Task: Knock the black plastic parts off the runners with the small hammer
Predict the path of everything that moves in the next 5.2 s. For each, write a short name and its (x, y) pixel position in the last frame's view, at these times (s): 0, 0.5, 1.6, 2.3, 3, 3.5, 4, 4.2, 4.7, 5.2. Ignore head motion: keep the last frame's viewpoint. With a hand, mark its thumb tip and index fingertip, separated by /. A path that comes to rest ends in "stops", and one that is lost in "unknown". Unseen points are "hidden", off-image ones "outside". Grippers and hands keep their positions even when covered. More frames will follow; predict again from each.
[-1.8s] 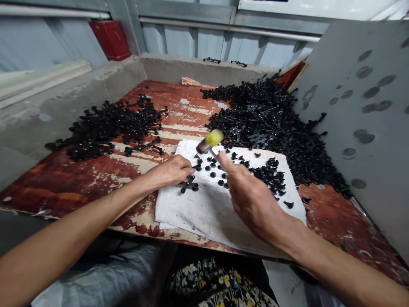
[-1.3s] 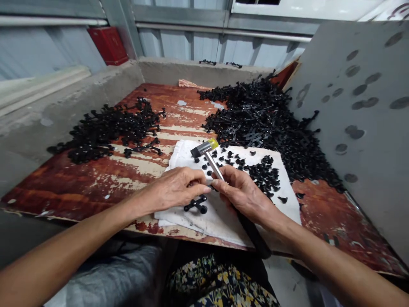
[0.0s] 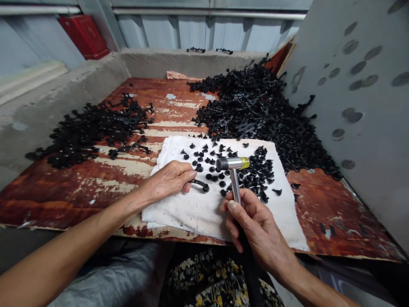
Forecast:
small hammer with yellow and black head: (237, 200) (236, 199) (221, 166) (220, 166) (235, 180) (223, 200) (219, 190) (216, 189) (232, 206) (234, 206)
black plastic runner: (194, 181) (194, 180) (192, 179) (192, 180) (199, 189) (191, 197) (198, 210) (198, 213) (189, 172) (190, 170)
left hand: (199, 174)/(188, 189) (198, 172)/(188, 188) (199, 173)/(185, 182) (199, 175)/(184, 183) (195, 176)/(189, 173) (201, 180)/(194, 184) (204, 200)/(196, 191) (208, 206)/(202, 192) (198, 162)/(185, 160) (198, 160)/(186, 158)
right hand: (227, 199)/(227, 203) (226, 198)/(227, 203) (235, 184)/(215, 157) (229, 185)/(214, 162) (216, 177)/(223, 180) (210, 196)/(213, 206) (205, 191)/(207, 193) (201, 187)/(204, 191) (221, 201)/(219, 204) (225, 203)/(221, 205)

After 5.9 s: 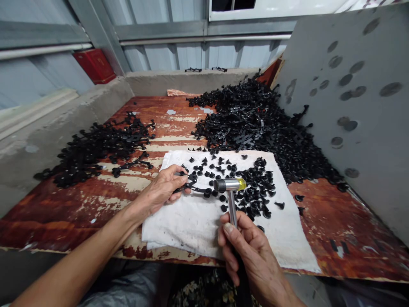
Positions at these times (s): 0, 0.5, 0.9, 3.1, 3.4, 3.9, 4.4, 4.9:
small hammer with yellow and black head: (233, 222) (232, 194) (212, 174) (326, 185) (327, 185) (334, 190) (366, 221) (353, 267)
black plastic runner: hidden hidden hidden (224, 140) (228, 137) (220, 123) (290, 205) (297, 249)
left hand: (196, 175)/(186, 174) (189, 179)/(184, 176) (186, 178)/(184, 175) (221, 147)/(219, 148) (223, 147)/(222, 139) (220, 119)/(211, 114) (284, 188)/(269, 176) (329, 279)/(282, 236)
right hand: (223, 220)/(219, 222) (232, 202)/(218, 177) (228, 188)/(206, 165) (317, 173)/(313, 170) (321, 175)/(312, 169) (325, 176)/(317, 171) (339, 199)/(327, 203) (320, 245)/(318, 250)

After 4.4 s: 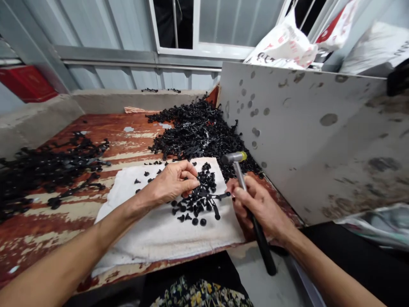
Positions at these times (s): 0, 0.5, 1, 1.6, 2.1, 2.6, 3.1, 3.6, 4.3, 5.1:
small hammer with yellow and black head: (247, 196) (229, 226) (202, 234) (178, 235) (179, 231) (179, 230) (174, 213) (150, 185) (146, 189) (159, 202)
black plastic runner: (206, 196) (199, 225) (164, 240) (118, 212) (123, 211) (124, 210) (119, 209) (117, 208) (117, 209) (130, 233)
left hand: (203, 185)/(196, 178) (208, 236)/(203, 221) (172, 221)/(175, 229) (129, 197)/(121, 209) (132, 197)/(124, 207) (132, 197)/(126, 207) (133, 199)/(123, 207) (128, 198)/(122, 204) (130, 197)/(121, 205) (147, 220)/(137, 234)
right hand: (231, 186)/(234, 190) (210, 217)/(219, 223) (180, 232)/(192, 236) (161, 234)/(169, 240) (164, 231)/(171, 238) (164, 231)/(172, 239) (170, 216)/(166, 210) (162, 198)/(142, 179) (165, 201)/(143, 183) (146, 207)/(151, 207)

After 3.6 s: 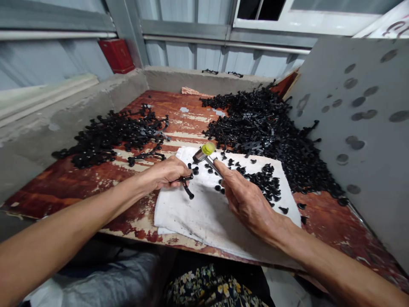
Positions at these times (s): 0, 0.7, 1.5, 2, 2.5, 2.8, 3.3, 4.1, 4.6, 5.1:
small hammer with yellow and black head: (219, 170) (212, 171) (227, 190) (231, 189) (271, 199) (273, 201) (267, 199) (244, 187) (242, 190) (288, 207)
black plastic runner: (185, 182) (183, 182) (200, 211) (208, 190) (206, 186) (207, 186) (208, 185) (208, 186) (207, 186) (218, 200)
left hand: (192, 174)/(189, 179) (191, 174)/(186, 179) (213, 203)/(205, 214) (219, 190)/(208, 190) (211, 182)/(205, 182) (212, 183)/(207, 184) (212, 182)/(207, 181) (212, 182)/(206, 180) (212, 183)/(208, 183) (227, 193)/(212, 200)
right hand: (229, 187)/(213, 161) (230, 190)/(210, 165) (214, 190)/(218, 192) (219, 184)/(224, 185) (259, 193)/(262, 197) (261, 196)/(262, 199) (258, 196)/(255, 200) (264, 209)/(240, 179) (261, 209)/(239, 182) (287, 204)/(276, 186)

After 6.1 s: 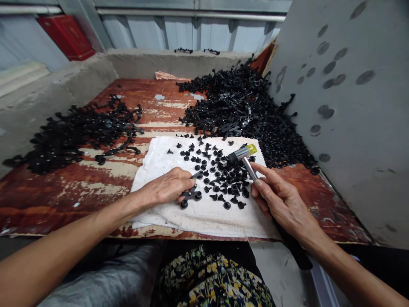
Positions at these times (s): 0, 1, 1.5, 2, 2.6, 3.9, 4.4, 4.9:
small hammer with yellow and black head: (258, 184) (223, 171) (240, 174) (226, 174) (226, 180) (249, 186) stops
black plastic runner: (190, 190) (187, 189) (188, 189) (192, 188) (197, 187) (191, 181) stops
right hand: (254, 181)/(247, 165) (236, 188)/(218, 165) (244, 188)/(227, 157) (238, 193)/(216, 167) (213, 183)/(219, 187) (240, 183)/(244, 195) stops

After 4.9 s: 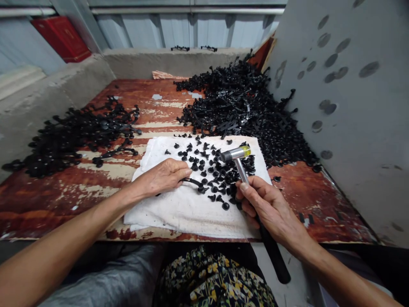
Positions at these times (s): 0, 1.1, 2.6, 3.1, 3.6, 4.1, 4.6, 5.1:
small hammer with yellow and black head: (247, 186) (245, 185) (210, 166) (211, 166) (260, 172) (278, 181) (277, 176) (287, 181)
black plastic runner: (188, 180) (186, 180) (185, 179) (186, 179) (175, 177) (129, 126) hidden hidden
left hand: (197, 173)/(181, 182) (192, 172)/(177, 180) (192, 172)/(178, 180) (194, 172)/(179, 180) (189, 165)/(176, 177) (140, 119)/(131, 125) (205, 121)/(198, 126) (208, 123)/(203, 118)
right hand: (239, 182)/(243, 195) (239, 184)/(237, 192) (231, 183)/(207, 157) (231, 183)/(208, 157) (251, 163)/(245, 152) (278, 175)/(267, 168) (282, 172)/(268, 166) (293, 175)/(275, 167)

